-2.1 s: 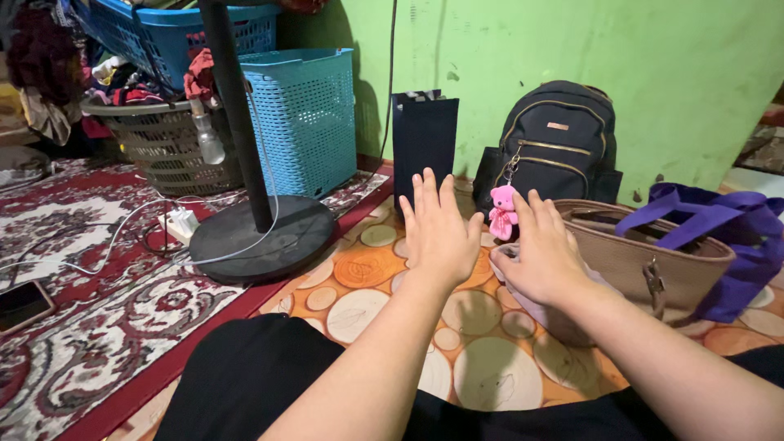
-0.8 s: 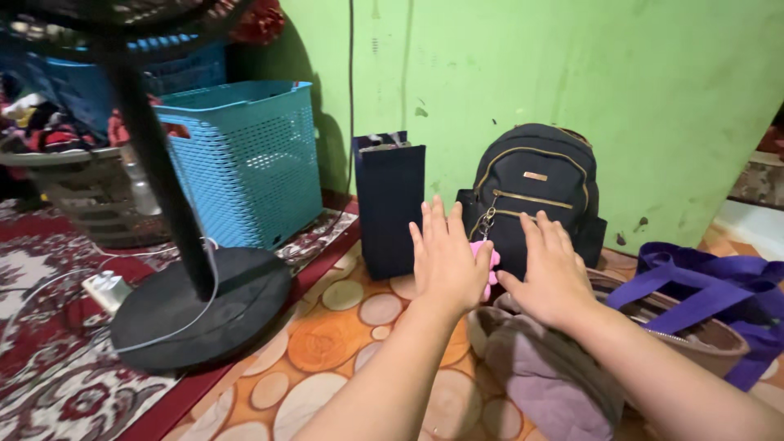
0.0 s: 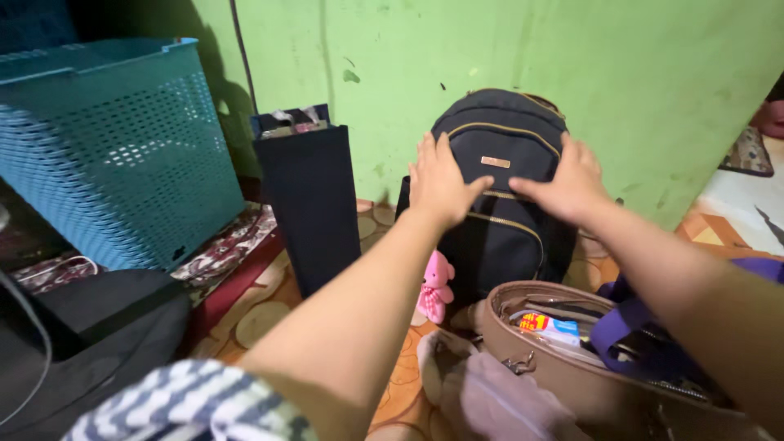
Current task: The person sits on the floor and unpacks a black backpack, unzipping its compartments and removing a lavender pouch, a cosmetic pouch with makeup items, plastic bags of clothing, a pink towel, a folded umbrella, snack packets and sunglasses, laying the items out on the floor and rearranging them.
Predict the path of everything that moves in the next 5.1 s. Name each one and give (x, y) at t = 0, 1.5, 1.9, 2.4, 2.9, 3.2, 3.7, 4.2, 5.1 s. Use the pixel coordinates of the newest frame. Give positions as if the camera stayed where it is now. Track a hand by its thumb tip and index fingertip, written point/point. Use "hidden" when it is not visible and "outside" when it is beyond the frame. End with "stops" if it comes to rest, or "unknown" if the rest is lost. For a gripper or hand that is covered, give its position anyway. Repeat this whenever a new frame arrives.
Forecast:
black backpack with gold zippers: (496, 202) (418, 249) (362, 298) (314, 357) (305, 381) (303, 363) (309, 349) (305, 349) (322, 346)
mauve fabric pouch: (502, 398) (502, 398) (502, 398) (502, 398) (502, 398) outside (533, 418) (533, 405) outside
tan handbag: (600, 367) (600, 367) (600, 367) (600, 367) (600, 367) (600, 367) (565, 371) (545, 347) hidden
left hand: (489, 183)/(438, 132) (417, 254)/(349, 206) (331, 313)/(289, 266) (244, 418)/(168, 320) outside/(167, 316) (264, 430)/(170, 305) (286, 393)/(205, 287) (285, 395)/(203, 296) (199, 300)/(160, 281)
right hand: (512, 185)/(571, 130) (454, 239)/(466, 182) (394, 278)/(407, 218) (336, 367)/(373, 260) outside outside (512, 435)/(481, 401) (468, 332)/(467, 307) (370, 231)/(378, 237)

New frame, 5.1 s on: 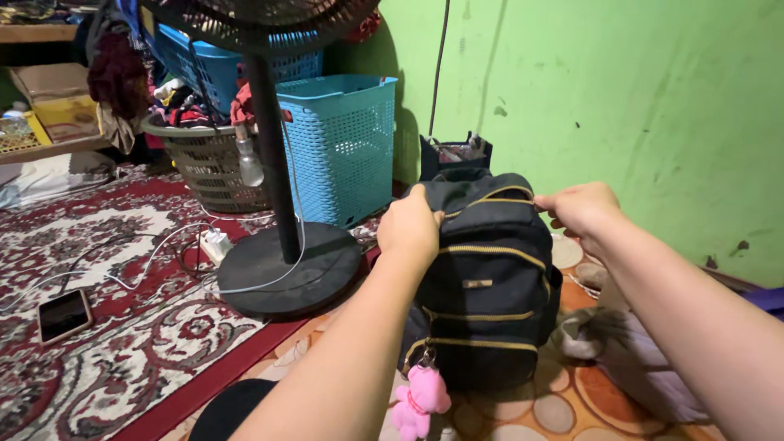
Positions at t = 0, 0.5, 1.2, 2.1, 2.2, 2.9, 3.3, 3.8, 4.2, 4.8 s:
black backpack with gold zippers: (478, 282) (481, 288) (488, 306) (479, 301) stops
left hand: (442, 215)/(420, 203) (444, 209)/(419, 213) (483, 213)/(474, 233) (408, 217)/(409, 221) (400, 220)/(402, 222) (368, 245)/(373, 247) (364, 254)/(368, 256) (363, 261)/(366, 266) (369, 276)/(372, 281) (374, 293)/(377, 299)
right hand: (538, 202)/(541, 209) (486, 192)/(500, 202) (518, 206)/(509, 221) (557, 212)/(552, 221) (566, 218)/(561, 227) (596, 240)/(588, 249) (593, 257)/(587, 264) (587, 260)/(584, 269) (583, 283)/(576, 282) (569, 297)/(571, 301)

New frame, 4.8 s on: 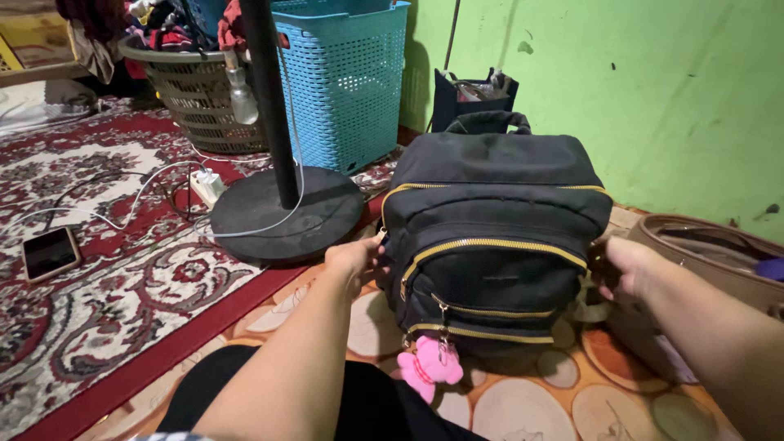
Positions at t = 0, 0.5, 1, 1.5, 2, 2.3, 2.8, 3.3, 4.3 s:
black backpack with gold zippers: (492, 247) (493, 240) (508, 234) (502, 245) (501, 236) (502, 236) (494, 237) (486, 223) (490, 231)
left hand: (378, 239)/(381, 245) (386, 220)/(374, 230) (501, 151)/(484, 160) (524, 255)/(513, 221) (515, 291)/(531, 277) (516, 308)/(529, 296) (509, 321)/(523, 305) (509, 211)/(512, 178) (415, 242)/(418, 254)
right hand: (585, 250)/(587, 255) (576, 246)/(578, 257) (611, 182)/(613, 173) (544, 194)/(523, 138) (578, 137)/(532, 100) (564, 137)/(523, 96) (541, 147)/(514, 106) (562, 174)/(555, 167) (545, 225)/(571, 186)

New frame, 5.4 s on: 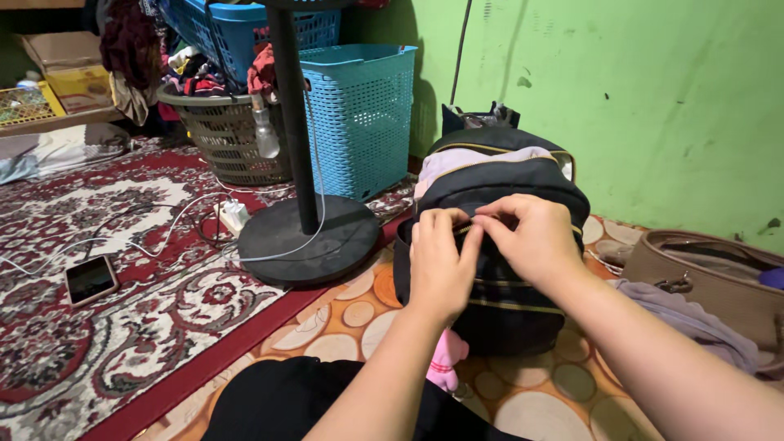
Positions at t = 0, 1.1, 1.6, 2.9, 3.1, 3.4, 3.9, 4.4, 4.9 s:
left hand: (480, 227)/(463, 215) (445, 313)/(449, 304) (445, 316)/(449, 306) (450, 241)/(436, 228) (445, 238)/(431, 235) (438, 235)/(429, 237) (453, 226)/(432, 224) (479, 237)/(446, 235) (478, 234)/(450, 229)
right hand: (483, 217)/(482, 209) (578, 286)/(584, 299) (582, 299)/(584, 311) (448, 279)/(470, 284) (453, 269)/(461, 271) (523, 265)/(529, 266) (566, 266)/(573, 269) (516, 280)/(522, 256) (523, 311)/(527, 297)

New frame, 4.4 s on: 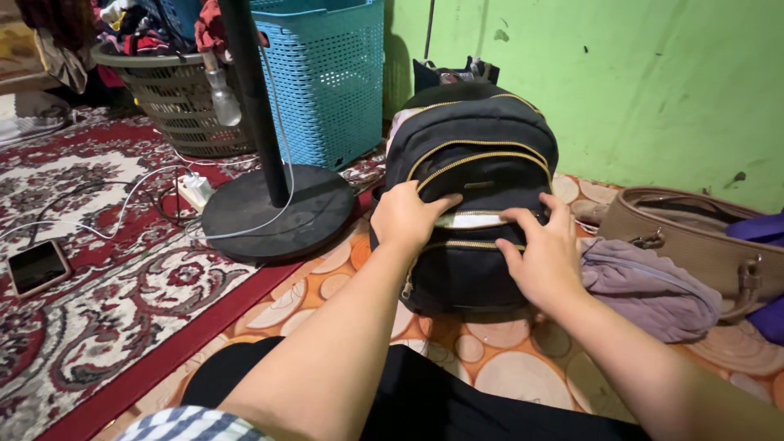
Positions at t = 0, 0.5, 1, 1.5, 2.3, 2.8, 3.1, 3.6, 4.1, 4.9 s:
black backpack with gold zippers: (470, 202) (467, 206) (471, 205) (471, 209) (474, 199) (467, 206) (472, 208) (476, 219) stops
left hand: (459, 200)/(424, 199) (457, 197)/(427, 192) (417, 285)/(404, 281) (407, 282)/(411, 298) (468, 253)/(453, 248) (450, 319)/(448, 308) (448, 340)/(451, 330) (440, 362)/(442, 358) (430, 349)/(420, 314) (461, 258)/(449, 223)
right hand: (497, 244)/(504, 218) (504, 275)/(508, 260) (523, 270)/(522, 229) (565, 240)/(568, 235) (470, 255)/(467, 241) (542, 250)/(536, 255) (548, 271)/(540, 277) (540, 302)/(538, 306) (525, 320)/(546, 306) (533, 240)/(559, 208)

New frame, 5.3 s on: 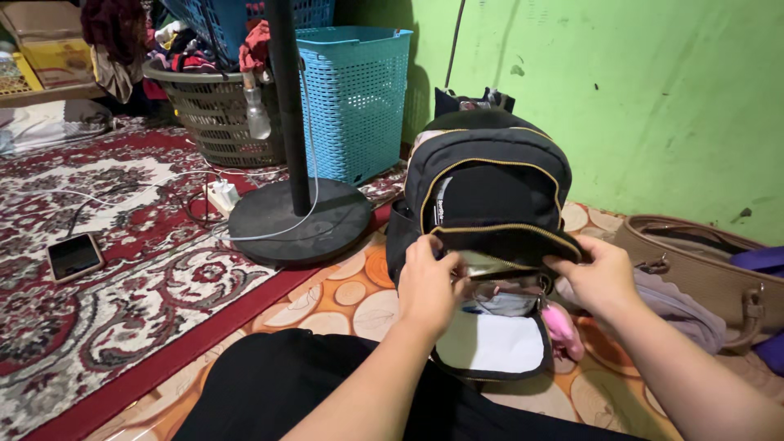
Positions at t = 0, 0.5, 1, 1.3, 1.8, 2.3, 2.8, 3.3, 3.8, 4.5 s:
left hand: (466, 283)/(460, 269) (474, 281)/(465, 260) (470, 307)/(470, 276) (467, 291)/(464, 263) (452, 314)/(457, 312) (475, 215)/(461, 177) (472, 175)/(464, 146) (458, 227)/(465, 203) (455, 257)/(459, 236) (452, 239)/(416, 208)
right hand: (554, 265)/(552, 248) (561, 274)/(554, 260) (549, 211)/(547, 201) (546, 228)/(542, 211) (539, 330)/(525, 309) (557, 338)/(537, 332) (553, 221)/(576, 175) (554, 223)/(552, 204) (544, 252)/(549, 240) (538, 280)/(541, 269)

